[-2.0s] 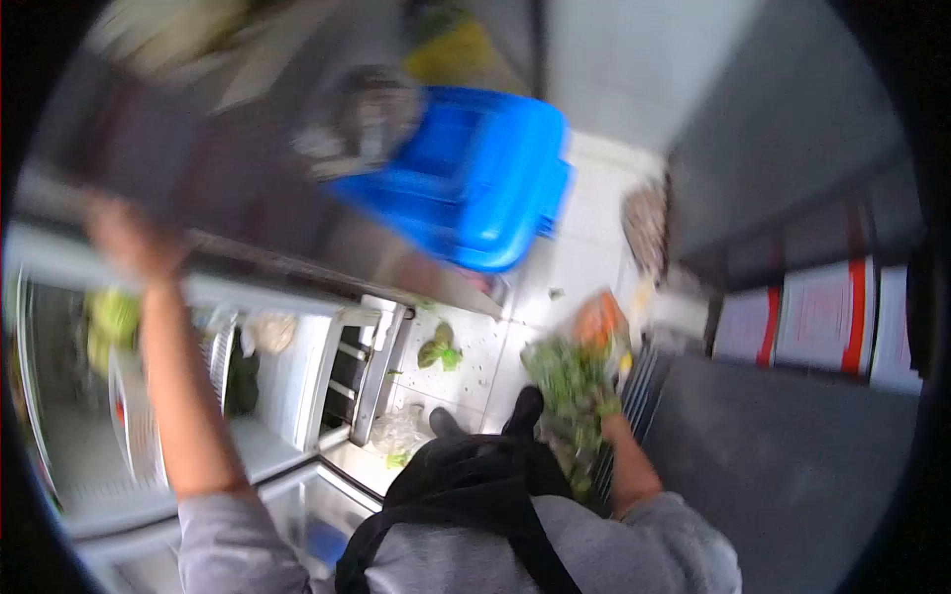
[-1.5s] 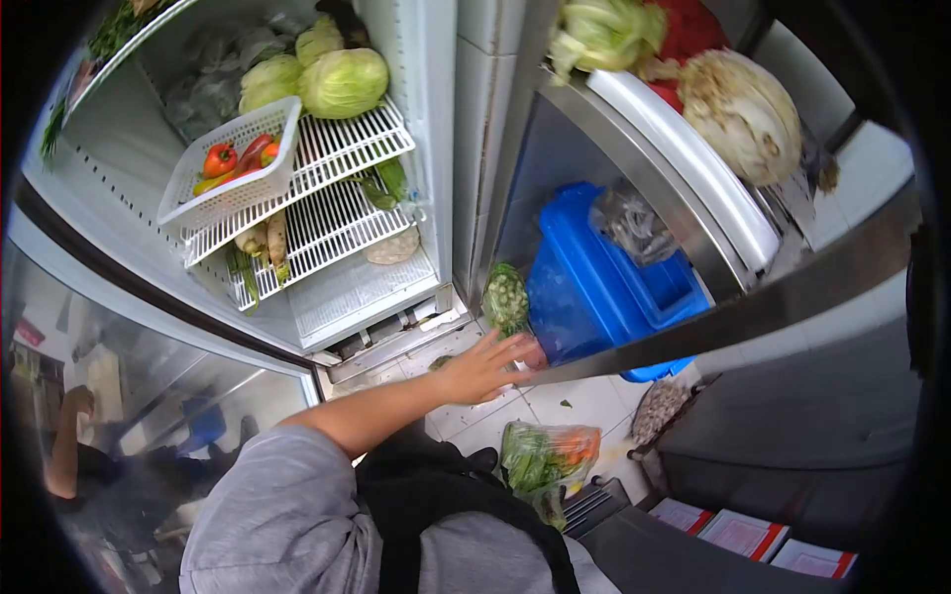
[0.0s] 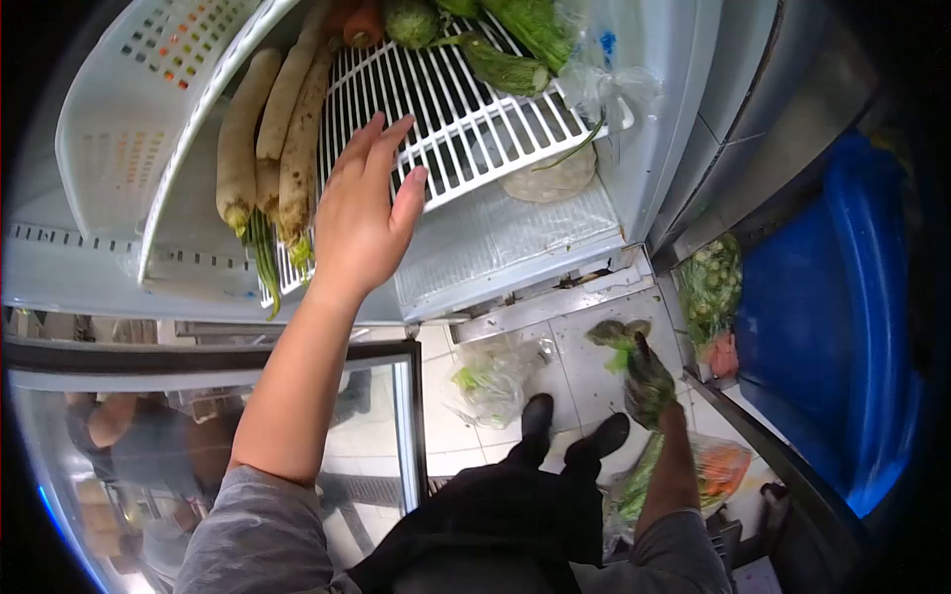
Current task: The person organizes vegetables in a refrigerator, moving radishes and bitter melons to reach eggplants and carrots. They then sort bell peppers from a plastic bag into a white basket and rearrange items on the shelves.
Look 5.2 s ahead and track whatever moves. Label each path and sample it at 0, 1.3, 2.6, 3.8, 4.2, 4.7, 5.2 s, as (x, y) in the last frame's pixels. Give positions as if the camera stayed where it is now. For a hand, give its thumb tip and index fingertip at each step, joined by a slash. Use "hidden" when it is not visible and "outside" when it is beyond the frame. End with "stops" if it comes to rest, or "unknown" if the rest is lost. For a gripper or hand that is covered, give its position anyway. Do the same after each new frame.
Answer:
plastic-wrapped bundle of eggplants: (648, 383) (637, 381) (643, 393) (645, 389) (670, 377) (650, 401) (650, 401)
small ridged green gourd: (505, 68) (505, 68) (505, 68) (505, 68) (505, 68) (505, 68) (485, 79)
plump green gourd: (412, 21) (412, 21) hidden (395, 10) (406, 17) (400, 21) (394, 25)
left hand: (421, 171)/(404, 118) (375, 11)/(366, 11) (486, 32)/(499, 10) (417, 7)/outside (448, 46)/(452, 25) (444, 10)/outside (432, 18)/(428, 13)
right hand: (661, 403)/(665, 400) (618, 418)/(632, 403) (622, 432)/(633, 418) (646, 422)/(651, 412) (683, 389)/(686, 380) (654, 364)/(661, 354) (502, 127)/(484, 82)

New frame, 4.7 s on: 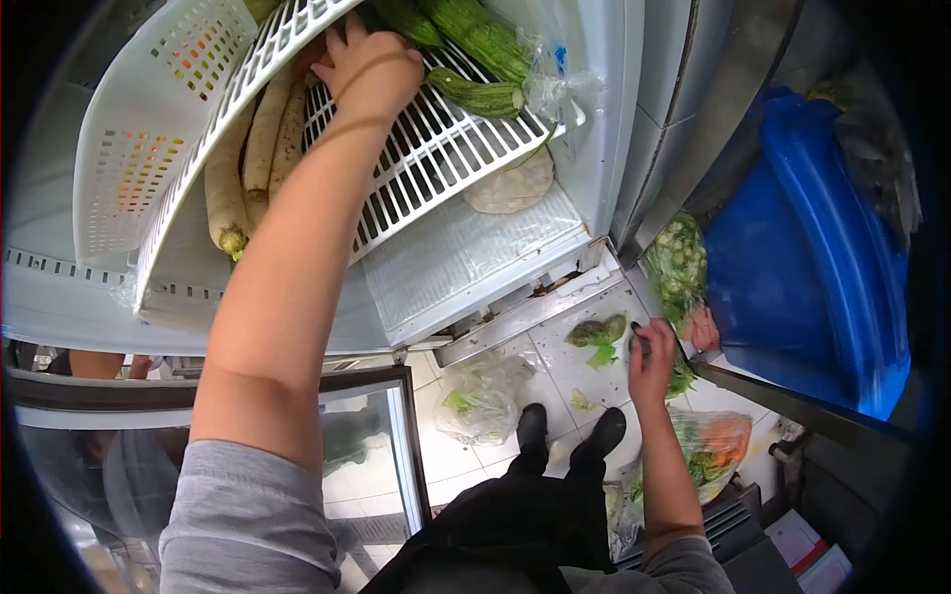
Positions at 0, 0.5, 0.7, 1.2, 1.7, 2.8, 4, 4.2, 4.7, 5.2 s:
small ridged green gourd: (478, 95) (452, 101) (472, 113) (590, 394) (510, 496) (584, 409) hidden hidden hidden hidden
left hand: (412, 43)/(401, 34) (406, 50)/(400, 46) (405, 202)/(411, 200) (535, 397)/(574, 346) (518, 424)/(533, 416) (499, 417)/(511, 418) (431, 256)/(440, 239) (413, 59)/(389, 24) (381, 45)/(368, 29) (355, 58)/(344, 36)
right hand: (639, 341)/(643, 330) (478, 136)/(462, 100) (501, 162)/(486, 112) (604, 404)/(605, 385) (527, 421)/(519, 418) (594, 417)/(598, 419) (649, 419)/(656, 410) (568, 377)/(569, 363) (571, 358)/(568, 345) (528, 434)/(526, 421)

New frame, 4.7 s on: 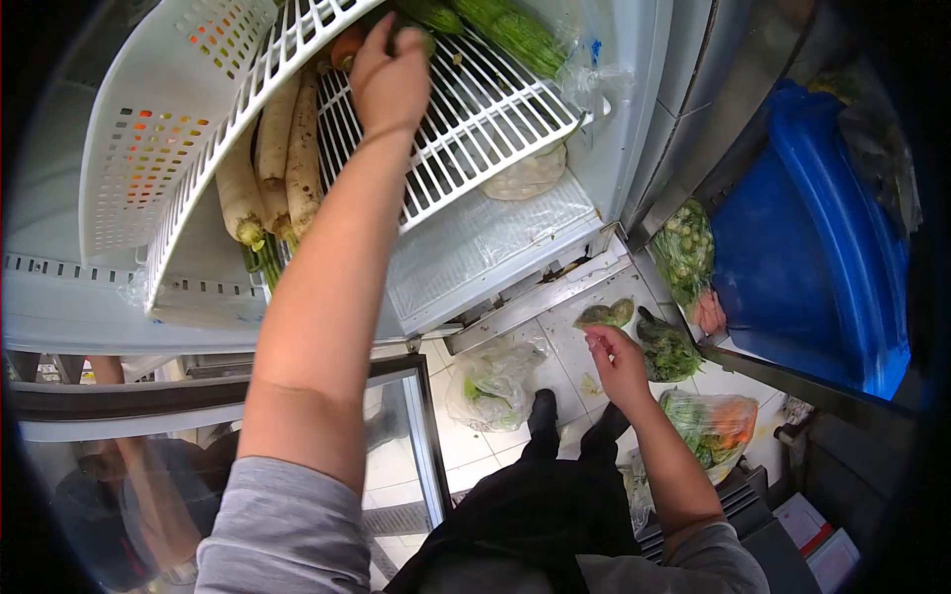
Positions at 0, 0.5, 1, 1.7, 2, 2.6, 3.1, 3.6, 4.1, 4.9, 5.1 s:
plump green gourd: (415, 37) (398, 48) (398, 48) (398, 48) (398, 48) (398, 48) (398, 48) (398, 48) hidden hidden hidden
slim green gourd: (434, 13) (434, 13) hidden hidden hidden hidden (334, 70) (355, 86) stops
large green bitter melon: (514, 33) (514, 33) (514, 33) (514, 33) (514, 33) (514, 33) (514, 33) (463, 13) (334, 137) (328, 126) (335, 92)
left hand: (402, 32)/(387, 15) (369, 45)/(354, 24) (359, 74)/(327, 32) (350, 103)/(317, 65) (352, 102)/(320, 67) (353, 92)/(325, 60) (351, 84)/(326, 53) (364, 59)/(343, 32) (336, 75)/(316, 50) (319, 85)/(301, 63) (327, 64)/(299, 49)
right hand: (591, 341)/(587, 328) (549, 417)/(547, 405) (410, 88)/(407, 38) (364, 38)/(377, 13) (360, 28)/outside (366, 42)/(374, 13) (294, 123)/(306, 83) (449, 40)/(461, 8) (292, 79)/(309, 49) (278, 92)/(299, 66) (347, 137)/(353, 94)

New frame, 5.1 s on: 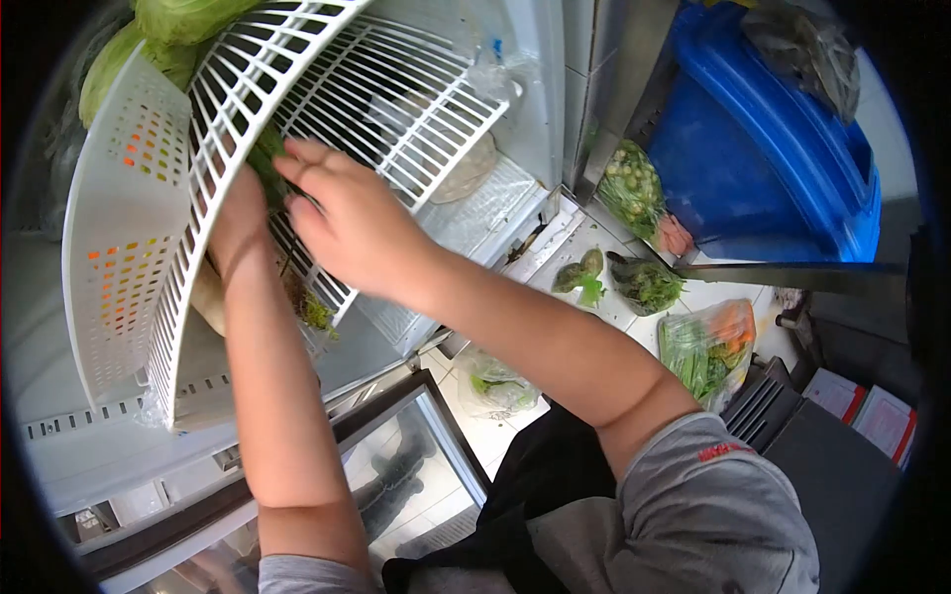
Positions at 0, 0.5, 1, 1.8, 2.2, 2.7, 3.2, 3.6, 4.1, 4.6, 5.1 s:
plastic-wrapped bundle of eggplants: (645, 282) (645, 282) (645, 282) (633, 292) (604, 331) (425, 251) (429, 271) (427, 259) (427, 261) (414, 273) (419, 277)
large green bitter melon: (267, 160) (263, 181) stops
light green plastic scrap: hidden hidden hidden hidden hidden hidden hidden (483, 306) (631, 318) (627, 292) (627, 292)
left hand: (250, 136)/(217, 129) (405, 84)/(404, 76) (543, 225)/(547, 238) (575, 411)/(566, 386) (555, 375)/(586, 359) (385, 272)/(363, 255) (376, 247)/(374, 222) (387, 235)/(371, 217) (379, 246)/(366, 218) (392, 252)/(363, 227) (393, 251)/(369, 232)
right hand: (299, 203)/(290, 161) (636, 395)/(631, 379) (664, 395)/(663, 385) (643, 303)/(639, 294) (600, 388)/(595, 372) (446, 298)/(439, 291) (393, 245)/(385, 232) (530, 337)/(520, 328) (633, 315)/(636, 296) (419, 248)/(425, 226) (412, 254)/(414, 213)

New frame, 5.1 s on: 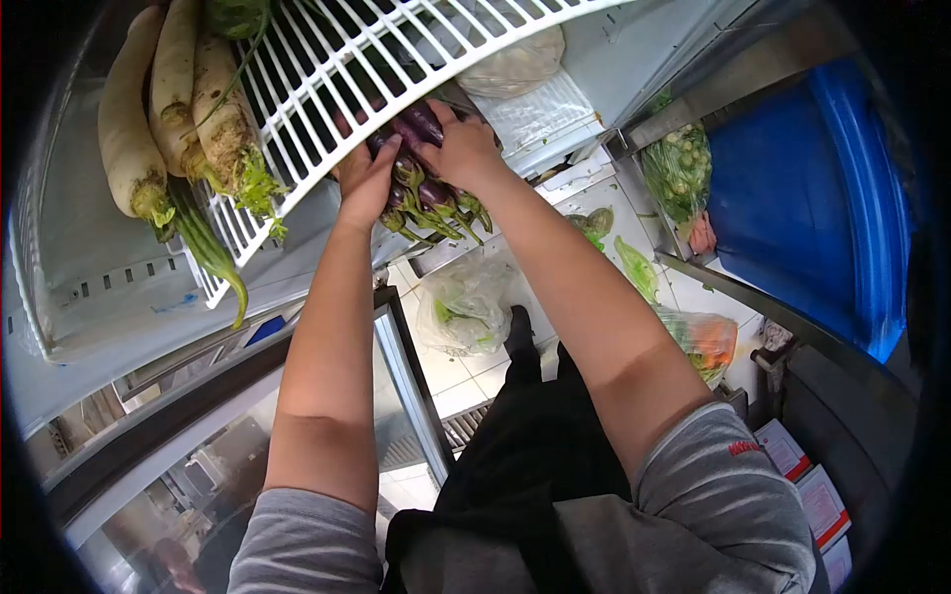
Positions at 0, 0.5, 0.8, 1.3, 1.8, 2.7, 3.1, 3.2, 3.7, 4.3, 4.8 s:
plastic-wrapped bundle of eggplants: (421, 175) (425, 176) (436, 160) (430, 161) (428, 160) (425, 171) (438, 163) (443, 161) (442, 163) (421, 170) (423, 169)
large purple eggplant: (423, 122) (471, 149) (703, 250) outside hidden hidden hidden hidden hidden hidden hidden
pair of purple eggplants: hidden hidden hidden hidden hidden (445, 142) (641, 237) (689, 209) outside outside outside
pair of purple eggplants: hidden hidden hidden hidden hidden hidden hidden hidden hidden (425, 158) (452, 154)
left hand: (397, 134)/(373, 103) (401, 125)/(359, 98) (405, 125)/(370, 100) (401, 131)/(376, 104) (385, 129)/(366, 103) (389, 134)/(379, 124) (393, 134)/(384, 124) (397, 132)/(388, 126) (397, 132)/(385, 117) (382, 137)/(375, 129) (375, 137)/(369, 124)
right hand: (420, 145)/(438, 97) (494, 191)/(493, 131) (741, 392)/(749, 273) unknown

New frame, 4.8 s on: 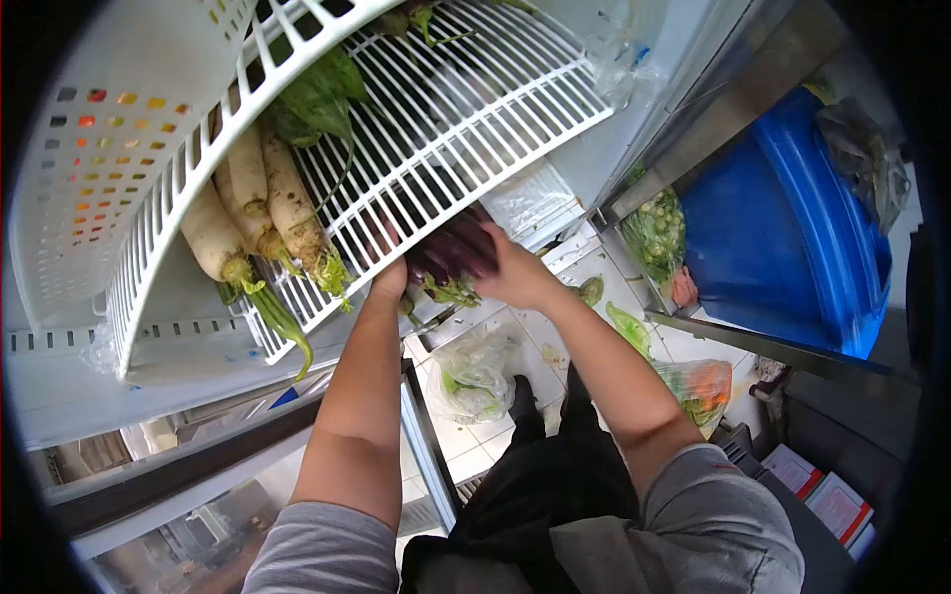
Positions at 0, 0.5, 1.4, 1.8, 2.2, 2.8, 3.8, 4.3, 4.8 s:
plastic-wrapped bundle of eggplants: (434, 255) (446, 244) (444, 244) (443, 245) (443, 247) (441, 251) (450, 245) stops
pair of purple eggplants: (461, 245) (703, 298) hidden hidden hidden (365, 39) (365, 39) hidden hidden
handful of purple eggplants: hidden hidden hidden hidden (459, 226) (462, 249) hidden hidden hidden
left hand: (394, 227)/(387, 214) (429, 243)/(401, 215) unknown
right hand: (482, 287)/(493, 222) (727, 428)/(718, 303) unknown

